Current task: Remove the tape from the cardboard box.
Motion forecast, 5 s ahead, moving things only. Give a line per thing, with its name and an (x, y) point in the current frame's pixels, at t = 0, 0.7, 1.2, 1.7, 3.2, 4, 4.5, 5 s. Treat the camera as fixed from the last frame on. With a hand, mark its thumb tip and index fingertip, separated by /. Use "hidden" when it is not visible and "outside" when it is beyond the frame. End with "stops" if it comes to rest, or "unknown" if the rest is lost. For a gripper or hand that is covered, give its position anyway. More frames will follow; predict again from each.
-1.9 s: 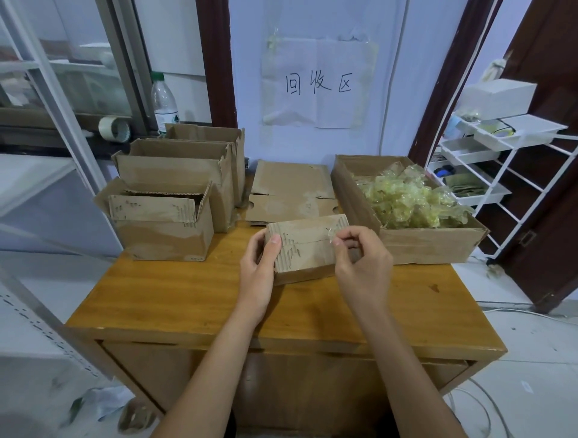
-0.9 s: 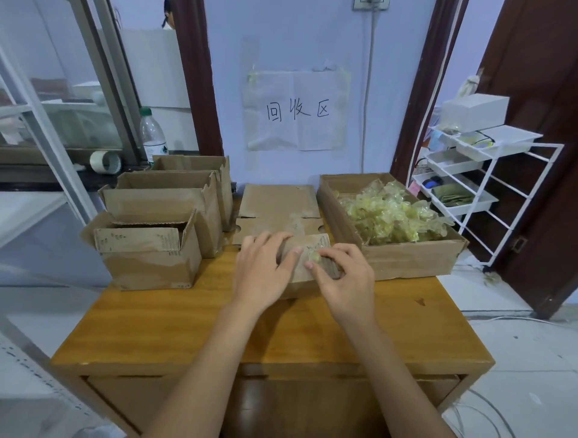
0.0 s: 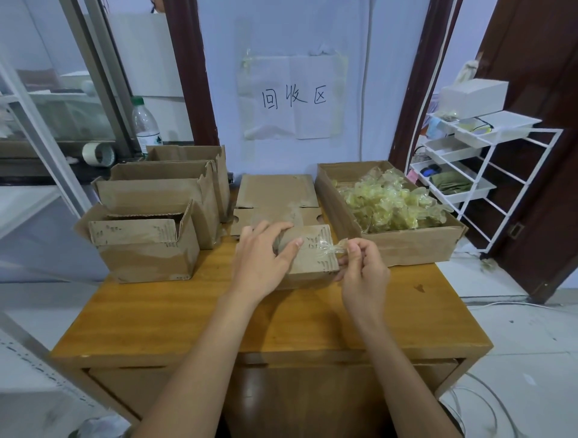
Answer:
strip of clear tape: (335, 247) (324, 241) (321, 242) (317, 244) (341, 241) (334, 245) (327, 244) (340, 245)
right hand: (354, 245)/(343, 248) (333, 248)/(330, 236) (323, 247)/(333, 232) (324, 248)/(321, 243) (334, 246)/(345, 246) (333, 245)/(331, 242) (328, 245)/(331, 239) (341, 245)/(344, 250)

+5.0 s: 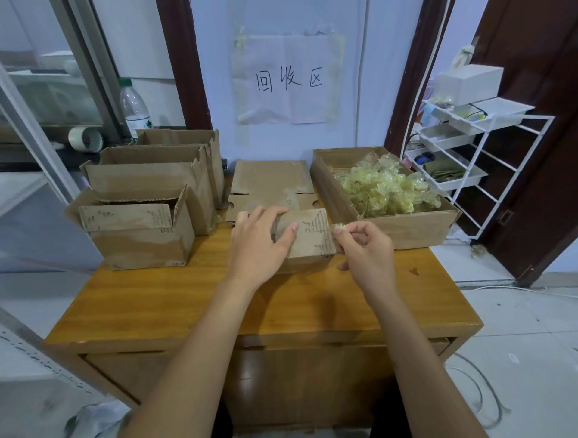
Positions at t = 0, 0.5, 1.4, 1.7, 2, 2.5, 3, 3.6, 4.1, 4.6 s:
small cardboard box: (302, 239) (301, 239) (290, 240) (281, 241) (278, 247) (274, 240) (268, 239) (262, 241) (266, 240) (296, 253)
strip of clear tape: (337, 228) (332, 231) (329, 233) (314, 229) (305, 228) (307, 225) (291, 227) (287, 225) (293, 231) (328, 249)
left hand: (294, 220)/(284, 207) (292, 220)/(284, 206) (283, 218)/(278, 206) (277, 214)/(284, 200) (298, 203)/(286, 212) (280, 199)/(270, 208) (264, 198)/(260, 207) (260, 200)/(256, 209) (265, 200)/(260, 209) (319, 226)/(303, 232)
right hand: (338, 229)/(341, 233) (334, 233)/(334, 222) (324, 234)/(329, 217) (307, 231)/(313, 210) (302, 230)/(306, 203) (307, 225)/(318, 200) (290, 231)/(290, 235) (283, 227)/(295, 247) (287, 230)/(292, 233) (328, 253)/(331, 241)

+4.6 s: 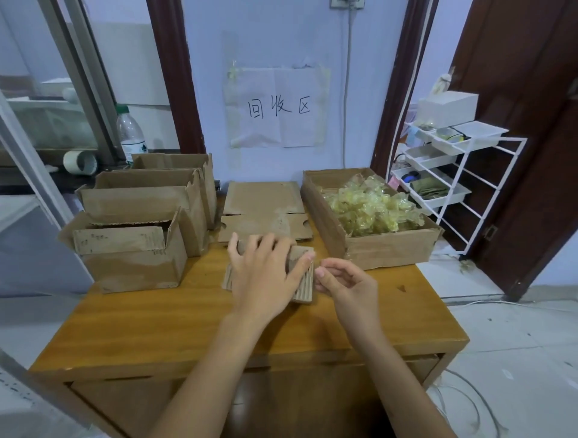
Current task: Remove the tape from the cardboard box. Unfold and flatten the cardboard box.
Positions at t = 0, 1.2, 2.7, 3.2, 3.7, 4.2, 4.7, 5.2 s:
small cardboard box: (287, 273) (291, 269) (277, 272) (275, 269) (275, 284) (274, 278) stops
left hand: (308, 247)/(294, 252) (311, 243)/(295, 247) (259, 240)/(256, 237) (261, 236)/(256, 238) (260, 234)/(249, 255) (255, 236)/(243, 234) (268, 272)/(233, 243) (239, 274)/(228, 241)
right hand: (318, 272)/(321, 261) (373, 239)/(364, 222) (302, 260)/(306, 240) (294, 270)/(308, 238) (286, 313)/(306, 252) (305, 252)/(300, 260) (306, 241)/(305, 240) (299, 246)/(303, 258)

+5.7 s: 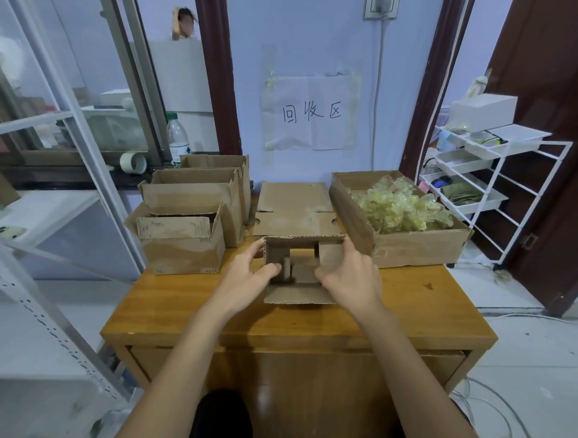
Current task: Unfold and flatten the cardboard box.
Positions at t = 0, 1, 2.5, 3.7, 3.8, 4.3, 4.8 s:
small cardboard box: (304, 270) (314, 269) (317, 277) (314, 278) (317, 270) (313, 266) (310, 261)
left hand: (280, 259)/(265, 233) (248, 235)/(261, 236) (297, 284)/(277, 235) (309, 254)/(295, 239) (308, 249)/(293, 232) (304, 250)/(292, 228) (297, 243)/(290, 224)
right hand: (317, 267)/(339, 245) (342, 266)/(341, 242) (338, 280)/(350, 234) (351, 264)/(352, 229) (358, 246)/(350, 221) (324, 254)/(335, 228) (322, 259)/(328, 235)

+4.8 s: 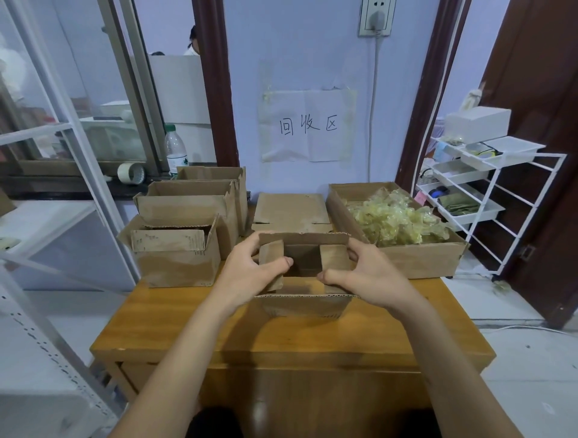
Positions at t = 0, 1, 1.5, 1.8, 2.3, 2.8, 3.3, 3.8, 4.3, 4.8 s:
small cardboard box: (304, 276) (305, 276) (305, 278) (307, 275) (307, 274) (303, 283) (311, 277) (297, 276) (296, 282) (294, 267)
left hand: (291, 258)/(284, 238) (285, 297)/(265, 239) (283, 272)/(256, 233) (279, 292)/(259, 263) (275, 289)/(259, 268) (272, 302)/(256, 275) (270, 297)/(262, 287) (270, 296)/(267, 289) (267, 291)/(267, 283) (268, 290)/(257, 273)
right hand: (316, 274)/(323, 250) (356, 238)/(345, 237) (321, 285)/(330, 255) (331, 276)/(331, 261) (330, 275)/(331, 264) (332, 279)/(332, 274) (343, 280)/(342, 274) (327, 297)/(324, 283) (334, 294)/(329, 286) (325, 296)/(321, 284)

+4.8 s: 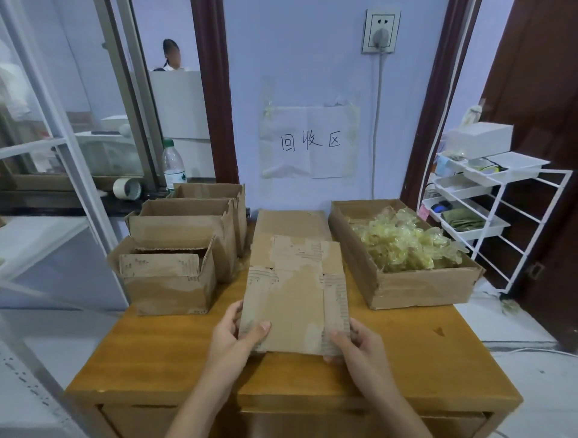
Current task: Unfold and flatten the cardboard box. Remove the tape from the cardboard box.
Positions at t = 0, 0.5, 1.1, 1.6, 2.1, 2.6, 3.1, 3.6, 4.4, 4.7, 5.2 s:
small cardboard box: (296, 294) (295, 235) (290, 237) (291, 233) stops
small cardboard box: (165, 278) (165, 278) (165, 278) (165, 278) (165, 278) (165, 278) (165, 278) (165, 278) (187, 293) (236, 291) (298, 288)
left hand: (268, 321)/(256, 301) (271, 259)/(262, 244) (274, 255)/(259, 245) (272, 249)/(253, 243) (268, 263)/(264, 266) (286, 294)/(281, 286) (279, 325)/(274, 316) (158, 270)/(146, 261) (161, 290)/(155, 284) (208, 297)/(201, 293) (266, 278)/(268, 289)
right hand: (331, 328)/(326, 314) (326, 252)/(325, 247) (309, 257)/(330, 241) (313, 252)/(326, 246) (327, 268)/(327, 257) (311, 298)/(309, 290) (314, 323)/(311, 316) (240, 313)/(246, 291) (211, 300)/(231, 285) (269, 288)/(270, 296) (317, 305)/(325, 286)

